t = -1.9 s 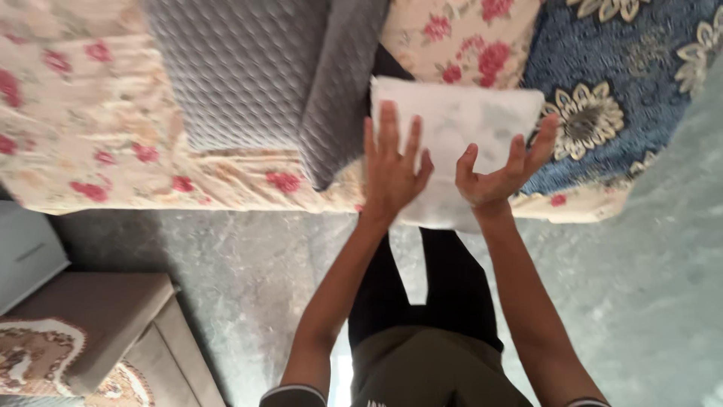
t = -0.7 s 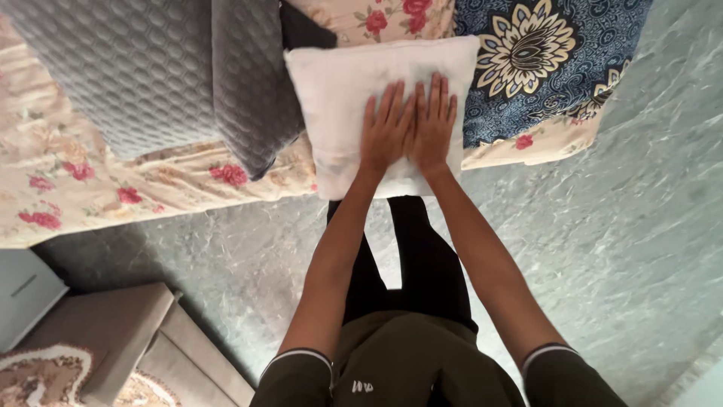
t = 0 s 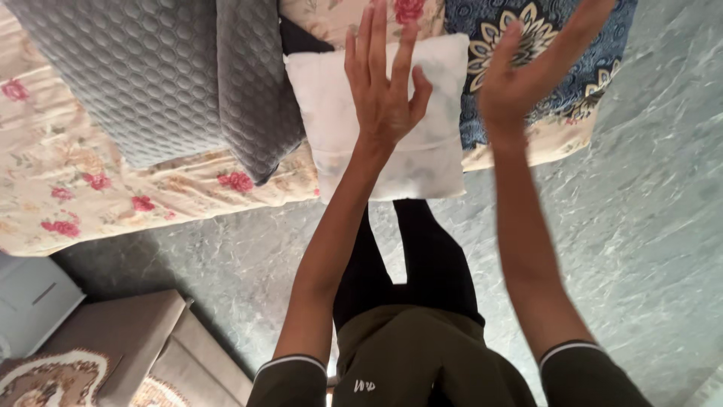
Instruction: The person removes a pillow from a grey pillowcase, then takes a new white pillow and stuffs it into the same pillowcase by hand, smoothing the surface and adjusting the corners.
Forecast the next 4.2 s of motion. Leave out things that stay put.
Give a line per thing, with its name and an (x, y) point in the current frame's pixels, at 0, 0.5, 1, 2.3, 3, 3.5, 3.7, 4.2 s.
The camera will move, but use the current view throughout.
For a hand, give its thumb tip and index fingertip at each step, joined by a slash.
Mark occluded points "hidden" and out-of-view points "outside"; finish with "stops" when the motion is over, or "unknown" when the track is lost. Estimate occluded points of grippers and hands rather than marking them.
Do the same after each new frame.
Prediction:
white pillow: (386, 118) (376, 135) (386, 133) (406, 25) stops
grey quilted pillowcase: (258, 85) (258, 85) (258, 85) (302, 178) (253, 239) (294, 319) (291, 331) (288, 321)
left hand: (409, 72)/(405, 37) (383, 124)/(370, 93) (334, 160)/(308, 157) (200, 252)/(221, 212) outside/(130, 345) (249, 382)/(182, 402) (262, 386)/(250, 377) (237, 362)/(223, 351)
right hand: (459, 61)/(495, 17) (410, 113)/(426, 82) (438, 144)/(454, 137) (361, 257)/(353, 211) (366, 367)/(372, 359) (316, 402)/(313, 398) outside outside

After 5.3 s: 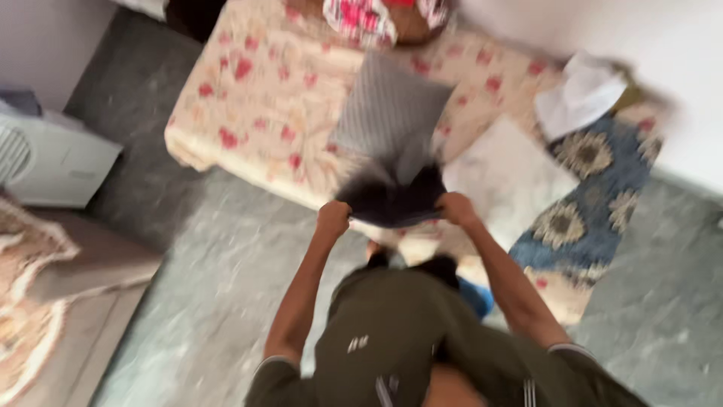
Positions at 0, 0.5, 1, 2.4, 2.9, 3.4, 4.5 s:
grey quilted pillowcase: (393, 194) (393, 210) (380, 65) (382, 236) (380, 222) (382, 199) (389, 206)
left hand: (347, 215)/(350, 213) (333, 192)/(328, 188) (315, 141)/(317, 137) (319, 231)/(318, 230) (339, 242)/(333, 231) (383, 211)/(371, 170) (386, 182)/(383, 157)
right hand: (444, 204)/(437, 199) (461, 194)/(455, 186) (458, 146)/(449, 141) (441, 213)/(440, 213) (422, 195)/(409, 194) (404, 183)/(395, 186) (395, 189)/(390, 189)

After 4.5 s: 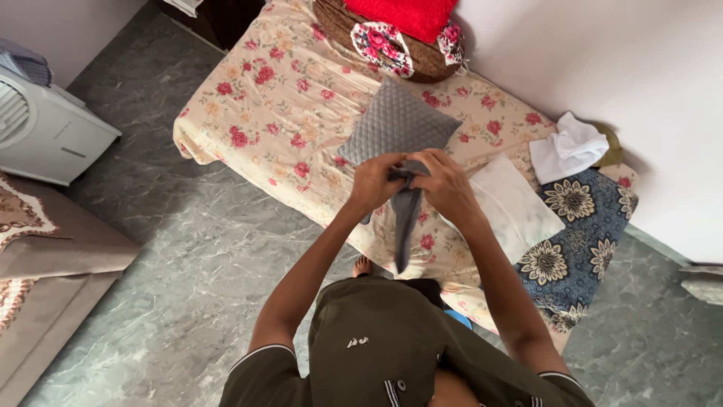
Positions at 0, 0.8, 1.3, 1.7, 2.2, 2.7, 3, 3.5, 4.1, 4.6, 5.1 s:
grey quilted pillowcase: (407, 201) (380, 190) (379, 209) (393, 159) (448, 44) (383, 260) (378, 230) (399, 129) (385, 269) (381, 190) (415, 29)
left hand: (404, 180)/(406, 156) (380, 164)/(379, 151) (343, 175)/(344, 165) (347, 128)/(352, 121) (323, 16)/(332, 6) (337, 234)/(334, 233) (324, 198)/(327, 196) (311, 89)/(323, 90) (342, 246)/(341, 247) (322, 163)/(328, 160) unknown
right hand: (418, 184)/(413, 183) (416, 198)/(418, 178) (432, 208)/(428, 202) (452, 153)/(448, 148) (586, 35)/(574, 16) (430, 236)/(426, 233) (430, 219)/(428, 214) (483, 117)/(477, 105) (427, 244)/(422, 241) (436, 180)/(439, 177) (534, 15)/(541, 17)

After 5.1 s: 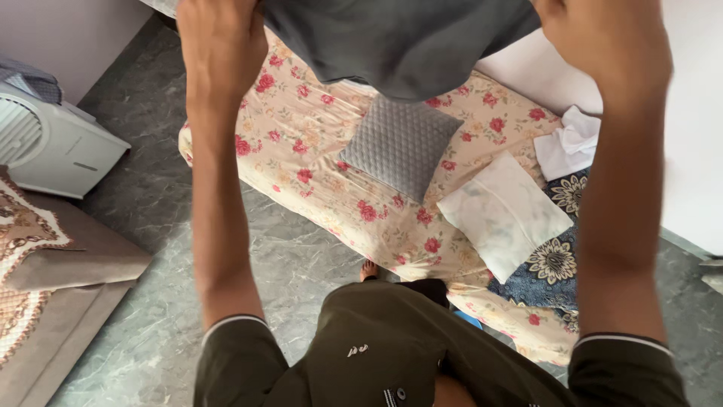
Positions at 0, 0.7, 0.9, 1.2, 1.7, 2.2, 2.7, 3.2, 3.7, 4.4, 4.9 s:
white pillow: (504, 216) (504, 216) (504, 216) (504, 216) (504, 216) (504, 216) (504, 216) (504, 216) (504, 216) (606, 225) (688, 219)
grey quilted pillowcase: (401, 40) (382, 229) (402, 207) (415, 206) (435, 217) (431, 244) stops
right hand: (516, 21)/(524, 22) (438, 228)/(440, 225) (457, 224)/(458, 219) (477, 233)/(478, 227) (510, 213)/(515, 209) (467, 313)/(477, 312) (477, 326)/(485, 327) (502, 289)/(512, 280) (505, 261)/(498, 266) (512, 257)/(506, 263) (564, 245)/(551, 245)

